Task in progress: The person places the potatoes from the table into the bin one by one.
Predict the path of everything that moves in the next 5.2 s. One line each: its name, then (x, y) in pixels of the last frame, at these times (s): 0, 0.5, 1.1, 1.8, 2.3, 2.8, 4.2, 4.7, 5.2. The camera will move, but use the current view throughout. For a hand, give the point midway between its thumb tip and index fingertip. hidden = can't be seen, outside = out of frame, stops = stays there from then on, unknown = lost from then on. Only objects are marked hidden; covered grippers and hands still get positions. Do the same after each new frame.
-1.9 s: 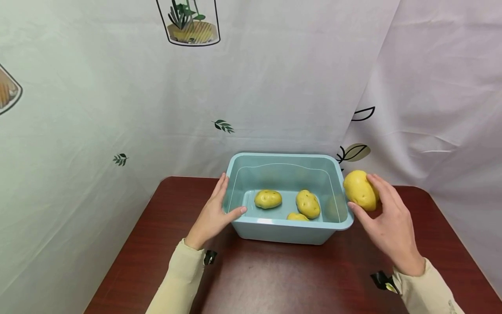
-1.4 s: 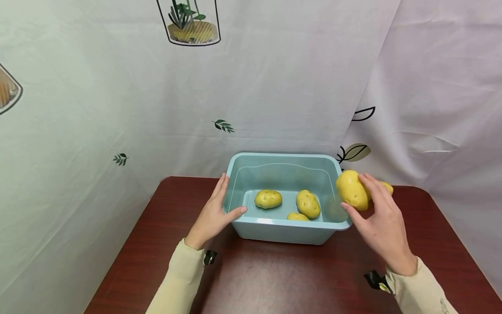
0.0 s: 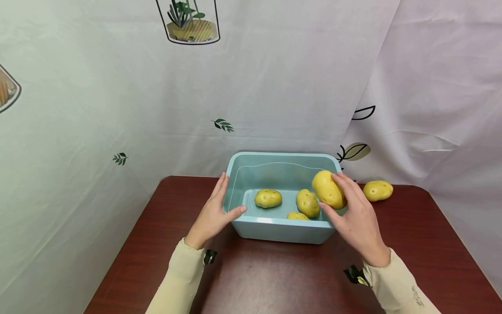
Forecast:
yellow potato: (329, 189) (323, 193) (321, 196) (311, 216) stops
right hand: (325, 192) (319, 194) (317, 197) (319, 198) (326, 196) (334, 195) (361, 190) (370, 190) (376, 190)

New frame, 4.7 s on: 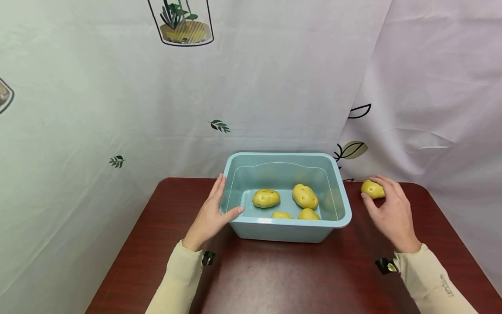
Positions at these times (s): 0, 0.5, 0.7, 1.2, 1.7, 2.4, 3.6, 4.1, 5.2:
right hand: (367, 188) (373, 189) (374, 188) (373, 188) (373, 186) (374, 184) (371, 187) (371, 187) (377, 192)

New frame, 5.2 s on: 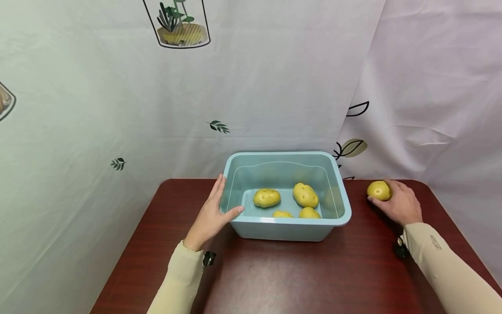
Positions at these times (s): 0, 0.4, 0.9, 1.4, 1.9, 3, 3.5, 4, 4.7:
yellow potato: (379, 191) (379, 190) (382, 187) (383, 185) (379, 184) (372, 180) (367, 179) (360, 178) (349, 179)
right hand: (378, 190) (378, 189) (380, 186) (382, 184) (377, 182) (370, 180) (364, 181) (357, 181) (345, 182)

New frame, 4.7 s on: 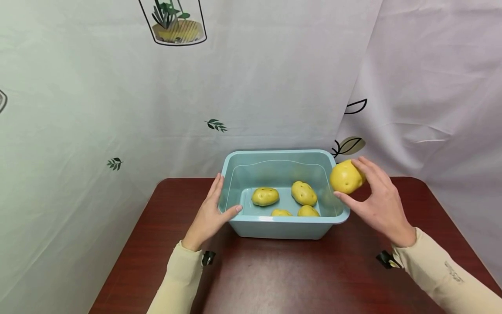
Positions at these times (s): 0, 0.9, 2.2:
yellow potato: (347, 177) (329, 184) (317, 203)
right hand: (344, 180) (325, 188) (318, 194)

